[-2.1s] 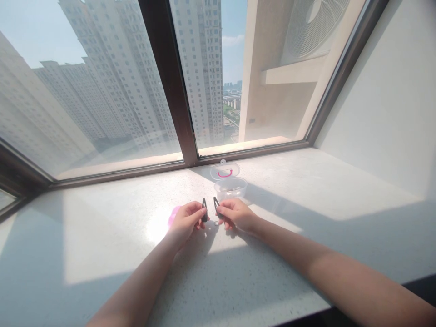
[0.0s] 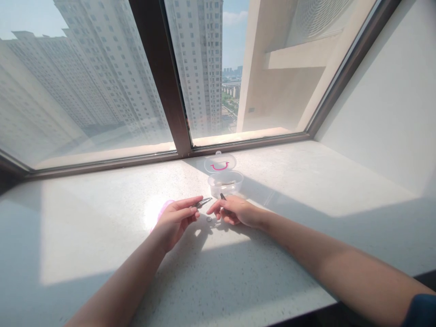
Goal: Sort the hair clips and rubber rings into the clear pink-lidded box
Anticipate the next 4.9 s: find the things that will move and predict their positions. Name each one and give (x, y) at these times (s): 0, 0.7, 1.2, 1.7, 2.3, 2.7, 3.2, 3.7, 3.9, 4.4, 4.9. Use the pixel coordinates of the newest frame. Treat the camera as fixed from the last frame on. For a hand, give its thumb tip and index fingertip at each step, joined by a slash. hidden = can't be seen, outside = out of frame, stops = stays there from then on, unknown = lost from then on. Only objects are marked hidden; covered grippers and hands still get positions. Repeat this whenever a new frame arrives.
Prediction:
black snap hair clip: (223, 197) (219, 203) (216, 198) (214, 198) (216, 192) (214, 196) (216, 193) (226, 182) (222, 187) (214, 196) (214, 197)
left hand: (199, 209)/(202, 198) (204, 208)/(201, 210) (208, 212)/(205, 216) (204, 206)/(204, 207) (204, 210)/(205, 214) (205, 210)/(205, 214) (204, 210)/(205, 214) (202, 207)/(204, 210) (202, 207)/(204, 210) (204, 208)/(205, 213) (204, 208)/(205, 213)
right hand: (218, 202)/(210, 214) (215, 215)/(206, 213) (214, 210)/(212, 222) (215, 209)/(215, 217) (215, 204)/(214, 213) (214, 209)/(213, 217) (216, 205)/(215, 213) (223, 192)/(220, 202) (219, 197)/(217, 206) (214, 208)/(214, 216) (214, 209)/(213, 216)

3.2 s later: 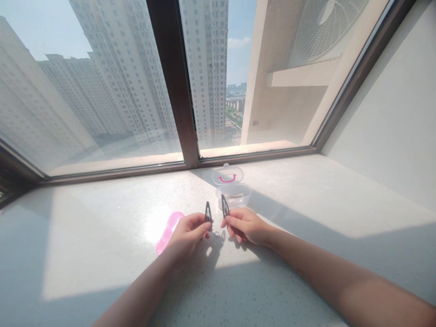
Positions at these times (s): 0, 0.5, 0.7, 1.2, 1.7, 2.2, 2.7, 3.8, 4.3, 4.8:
black snap hair clip: (225, 206) (235, 195) (230, 200) (223, 209) stops
right hand: (225, 219)/(223, 228) (232, 205)/(229, 215) (228, 211)/(226, 220) (223, 222)/(222, 231) (223, 223)/(222, 231) (222, 224)/(220, 231) (222, 224)/(221, 231) (223, 224)/(221, 231) (223, 225)/(222, 233) (222, 225)/(226, 235)

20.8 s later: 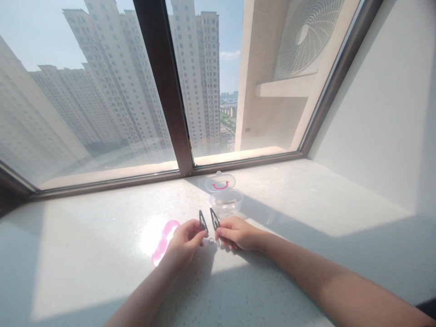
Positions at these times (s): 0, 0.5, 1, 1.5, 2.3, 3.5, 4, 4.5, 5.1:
black snap hair clip: (203, 222) (203, 221) (204, 222) (204, 223) (204, 223) (205, 225) (205, 225) (210, 227) (209, 229)
black snap hair clip: (215, 220) (215, 220) (215, 220) (215, 220) (215, 220) (215, 220) (213, 226) stops
left hand: (206, 232)/(206, 234) (207, 231)/(207, 235) (206, 231)/(206, 235) (206, 231)/(206, 236) (206, 232)/(207, 236) (207, 233)/(208, 237) (209, 235)/(214, 238) (212, 238)/(215, 250) (212, 236)/(215, 248)
right hand: (217, 233)/(217, 241) (217, 233)/(217, 242) (218, 233)/(217, 242) (218, 233)/(217, 241) (218, 234)/(217, 241) (217, 233)/(216, 241) (215, 239)/(215, 250) (214, 238)/(217, 252) (214, 241)/(223, 251)

